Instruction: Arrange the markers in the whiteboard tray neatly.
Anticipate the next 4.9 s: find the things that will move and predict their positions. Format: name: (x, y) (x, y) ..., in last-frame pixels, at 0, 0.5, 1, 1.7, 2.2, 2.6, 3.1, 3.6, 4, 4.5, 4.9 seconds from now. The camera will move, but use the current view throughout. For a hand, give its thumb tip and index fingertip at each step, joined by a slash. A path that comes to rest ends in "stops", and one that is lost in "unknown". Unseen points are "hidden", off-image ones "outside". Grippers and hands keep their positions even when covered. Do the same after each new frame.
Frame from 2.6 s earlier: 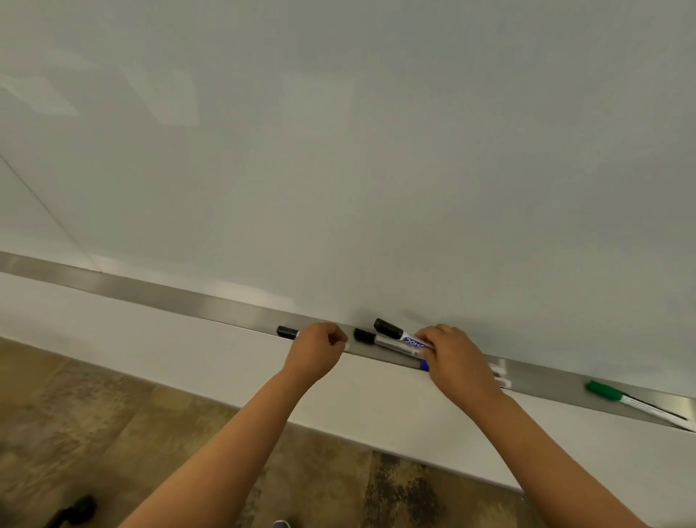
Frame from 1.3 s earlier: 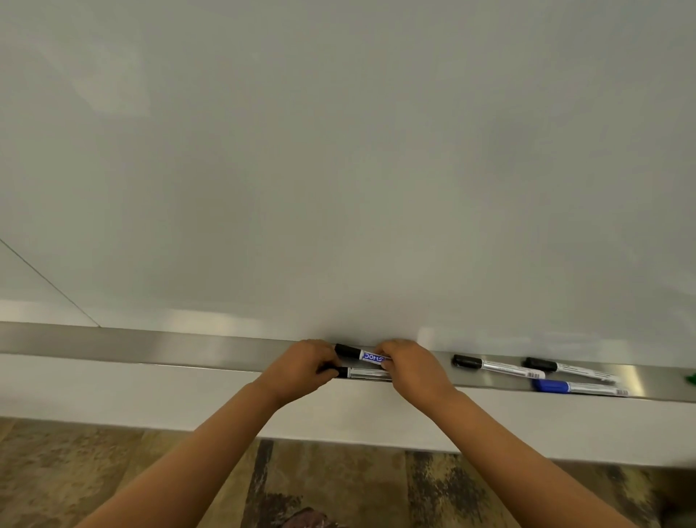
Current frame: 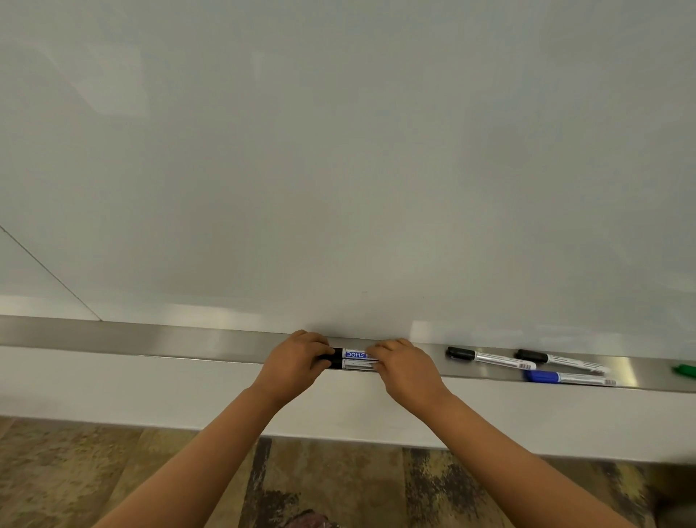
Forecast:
black-capped marker: (490, 358) (490, 358) (490, 358) (490, 358) (488, 358) (571, 357) (694, 378) (639, 368) (590, 391) (572, 357) (488, 356)
black-capped marker: (561, 360) (561, 360) (561, 360) (561, 360) (561, 360) (561, 360) (544, 365) (529, 358) (517, 357) (484, 374) (454, 372)
blue-capped marker: (570, 379) (570, 379) (570, 379) (570, 379) (570, 379) (570, 379) (570, 379) (570, 379) (572, 379) (609, 382) (604, 382)
left hand: (328, 356)/(333, 345) (328, 357)/(333, 346) (327, 357)/(331, 343) (322, 345)/(322, 337) (417, 342)/(419, 332) (473, 341)/(479, 330) (534, 362)/(537, 364) (517, 361)/(520, 360) (508, 361)/(508, 354) (458, 366)/(460, 365) (415, 380)/(429, 376)
right hand: (379, 357)/(364, 343) (384, 359)/(369, 344) (408, 360)/(390, 346) (413, 358)/(399, 355) (505, 362)/(490, 349) (591, 374)/(578, 360) outside (653, 384)/(644, 371) (608, 393)/(587, 369) (580, 365)/(566, 352) (499, 356)/(487, 345)

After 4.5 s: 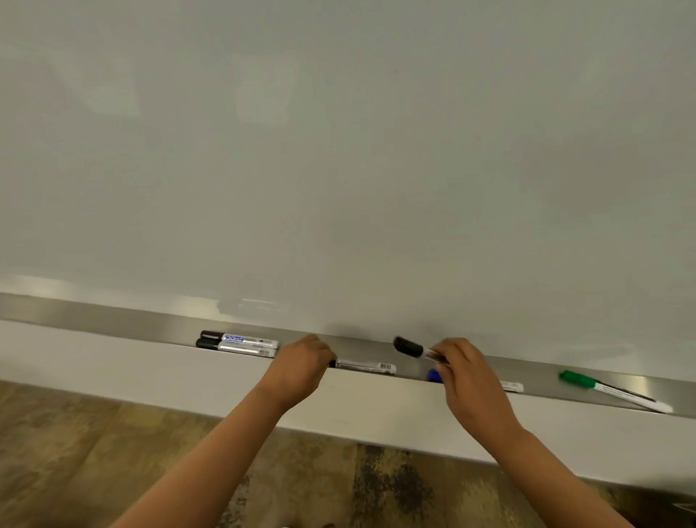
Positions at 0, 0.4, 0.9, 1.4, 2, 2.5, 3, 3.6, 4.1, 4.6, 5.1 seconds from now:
black-capped marker: (432, 354) (354, 347) (327, 349) (316, 349) stops
black-capped marker: (355, 366) (324, 362) (316, 360) stops
left hand: (321, 355)/(331, 355) (280, 366)/(298, 363) (248, 332)/(272, 325) (253, 337)/(272, 330) (254, 339)/(272, 332) (246, 334)/(261, 328) (247, 332)/(262, 328) (196, 327)/(201, 323) (198, 329)/(202, 321) (242, 316)/(249, 305) (402, 379)/(415, 361)
right hand: (432, 361)/(425, 348) (362, 348)/(357, 337) (341, 350)/(333, 343) (334, 347)/(321, 344) (331, 349)/(312, 339) (347, 351)/(344, 337) (352, 360)/(344, 339) (353, 356)/(344, 342) (358, 348)/(356, 351) (388, 361)/(380, 340) (508, 412)/(504, 394)

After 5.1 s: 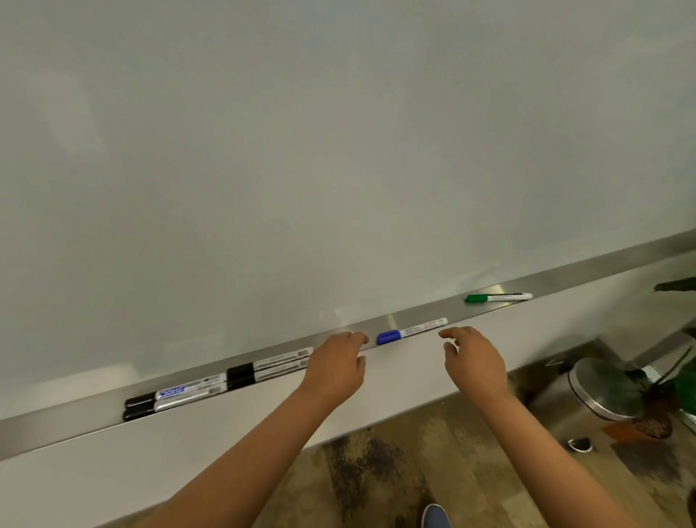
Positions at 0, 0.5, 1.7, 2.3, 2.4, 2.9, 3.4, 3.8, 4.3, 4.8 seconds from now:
blue-capped marker: (412, 330) (416, 329) (353, 348) (354, 348) stops
green-capped marker: (499, 297) (504, 298) (367, 327) (359, 337) stops
left hand: (363, 350)/(367, 331) (405, 326)/(405, 326) (333, 344)/(344, 340) (204, 358)/(204, 349) (178, 367)/(177, 356) (199, 367)/(200, 358) (226, 370)/(233, 363) (194, 386)/(200, 371) (101, 413)/(97, 405) (83, 394)/(112, 401)
right hand: (448, 340)/(440, 328) (523, 294)/(514, 287) (380, 323)/(365, 317) (370, 328)/(353, 326) (367, 331)/(350, 327) (362, 331)/(349, 329) (364, 321)/(352, 319) (388, 323)/(377, 317) (402, 342)/(411, 312) (397, 341)/(407, 307)

